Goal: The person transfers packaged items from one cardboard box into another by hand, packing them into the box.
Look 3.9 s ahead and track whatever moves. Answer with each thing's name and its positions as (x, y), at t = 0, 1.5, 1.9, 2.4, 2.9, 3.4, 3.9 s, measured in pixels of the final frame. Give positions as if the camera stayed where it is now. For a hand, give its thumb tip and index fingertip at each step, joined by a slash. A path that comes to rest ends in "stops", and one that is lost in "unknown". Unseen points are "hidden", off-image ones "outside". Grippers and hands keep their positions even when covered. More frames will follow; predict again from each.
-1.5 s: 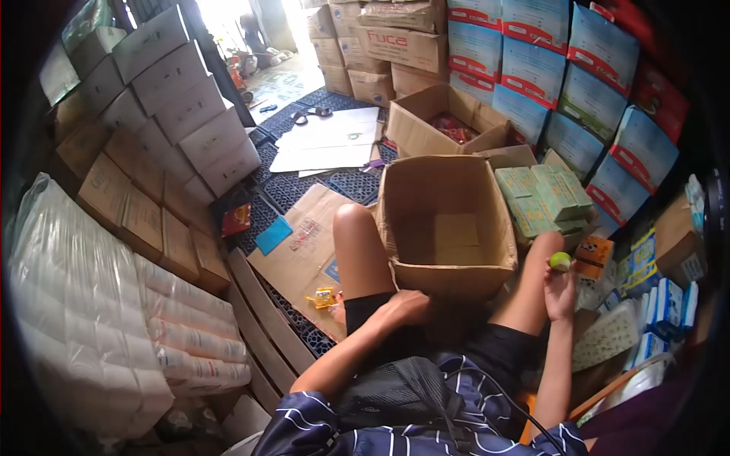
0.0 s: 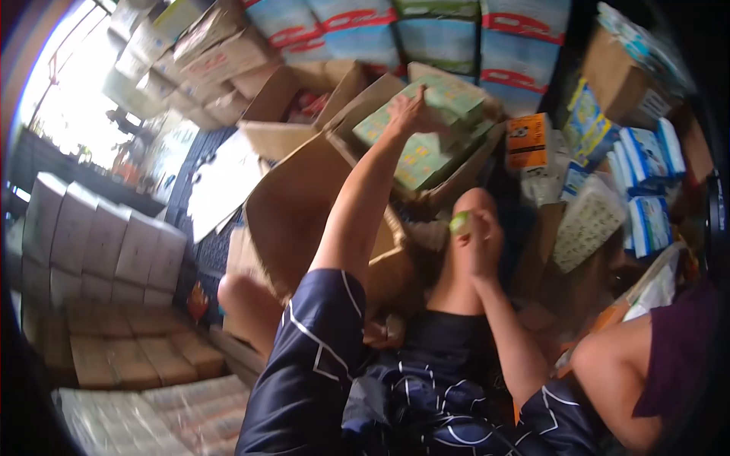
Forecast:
light green pack with yellow print: (440, 127) (390, 232) (389, 232) (391, 231) (385, 236) stops
light green pack with yellow print: (460, 98) (460, 98) (460, 98) (460, 98) (460, 98) (457, 101) (457, 119)
left hand: (448, 136)/(424, 85) (389, 240)/(393, 227) (389, 243)/(394, 224) (396, 248)/(382, 213) (388, 187)/(371, 171) (472, 114)/(438, 69) (471, 138)/(450, 86)

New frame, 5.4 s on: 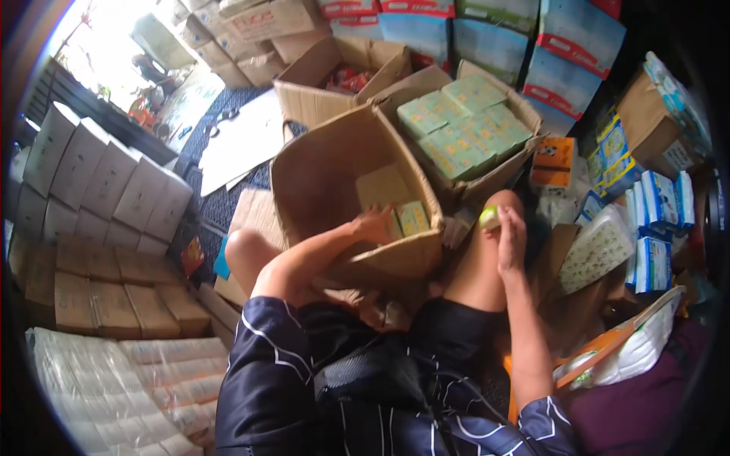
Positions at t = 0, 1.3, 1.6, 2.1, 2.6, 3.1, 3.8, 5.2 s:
light green pack with yellow print: (445, 157) (453, 153) (451, 116) (349, 208) (365, 232) (365, 237) stops
left hand: (394, 244)/(395, 204) (460, 175)/(448, 120) (458, 140)/(439, 80) (353, 232)/(344, 182) (367, 255)/(369, 219) (373, 250)/(379, 217) (383, 246)/(377, 215) (395, 237)/(395, 206)

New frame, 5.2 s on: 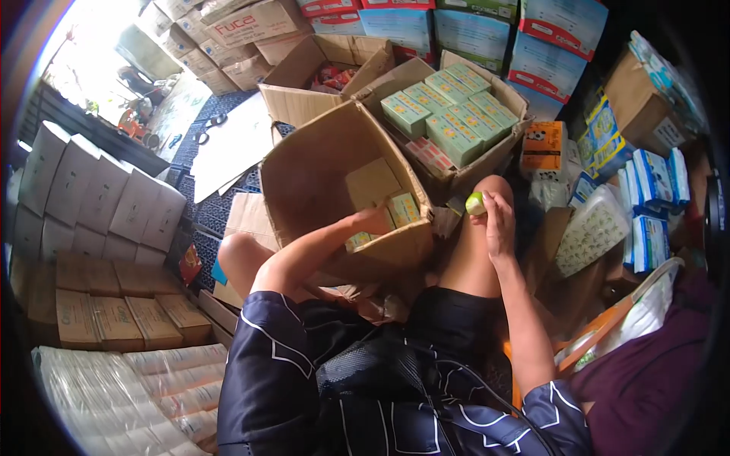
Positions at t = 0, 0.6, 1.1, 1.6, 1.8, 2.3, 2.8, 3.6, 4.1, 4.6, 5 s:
light green pack with yellow print: (453, 137) (453, 137) (465, 135) (450, 140) (425, 141) (326, 228) (333, 244) stops
left hand: (387, 230)/(386, 200) (398, 216)/(388, 195) (471, 149)/(454, 96) (460, 157)/(453, 104) (425, 161)/(429, 94) (323, 243)/(338, 190) (333, 257)/(339, 211) (342, 260)/(349, 214) (349, 260)/(352, 212) (346, 258)/(351, 210) (339, 260)/(349, 208)
right hand: (491, 193)/(478, 202) (494, 194)/(481, 202) (491, 194)/(479, 199) (506, 191)/(490, 199) (504, 193)/(490, 198) (491, 191)/(481, 199) stops

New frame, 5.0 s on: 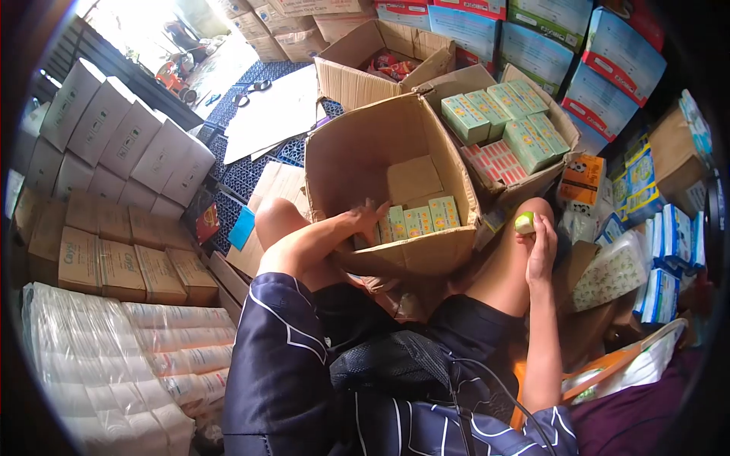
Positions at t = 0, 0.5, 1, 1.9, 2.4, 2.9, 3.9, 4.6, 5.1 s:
light green pack with yellow print: (366, 231) (367, 234) (364, 216) (364, 216) (364, 216) (364, 216) (370, 235) (376, 237) (376, 237)
left hand: (371, 249)/(391, 199) (375, 251)/(391, 201) (420, 239)/(426, 201) (437, 233)/(450, 202) (434, 236)/(438, 188) (388, 251)/(395, 201) (394, 244)/(395, 200) (428, 224)/(429, 198) (427, 229)/(431, 198)

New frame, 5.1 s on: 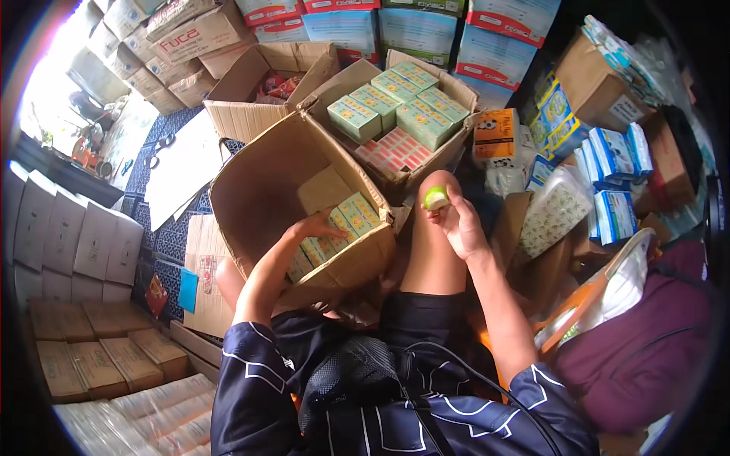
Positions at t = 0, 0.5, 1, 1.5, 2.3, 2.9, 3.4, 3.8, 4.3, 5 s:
green fruit: (436, 198) (475, 432) hidden hidden hidden hidden hidden hidden hidden hidden
right hand: (454, 189)/(437, 196) (543, 439)/(479, 410) (589, 434)/(577, 439) (592, 428)/(583, 432) (616, 420)/(580, 452) (602, 425)/(548, 448) (591, 435)/(532, 448) (645, 418)/(608, 434) unknown

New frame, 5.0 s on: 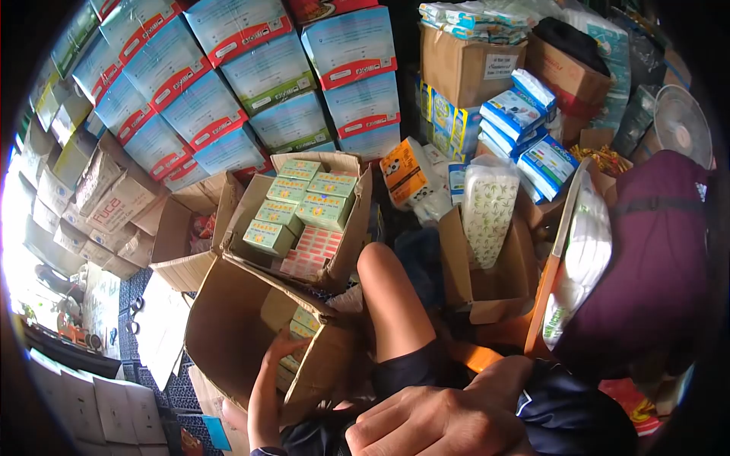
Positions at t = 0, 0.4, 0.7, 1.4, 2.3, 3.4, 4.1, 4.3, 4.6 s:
green fruit: hidden hidden hidden hidden (437, 359) (384, 271) stops
right hand: outside outside (603, 445)/outside outside (440, 268)/(402, 370) (394, 245)/(381, 265) (389, 247)/(372, 264) stops

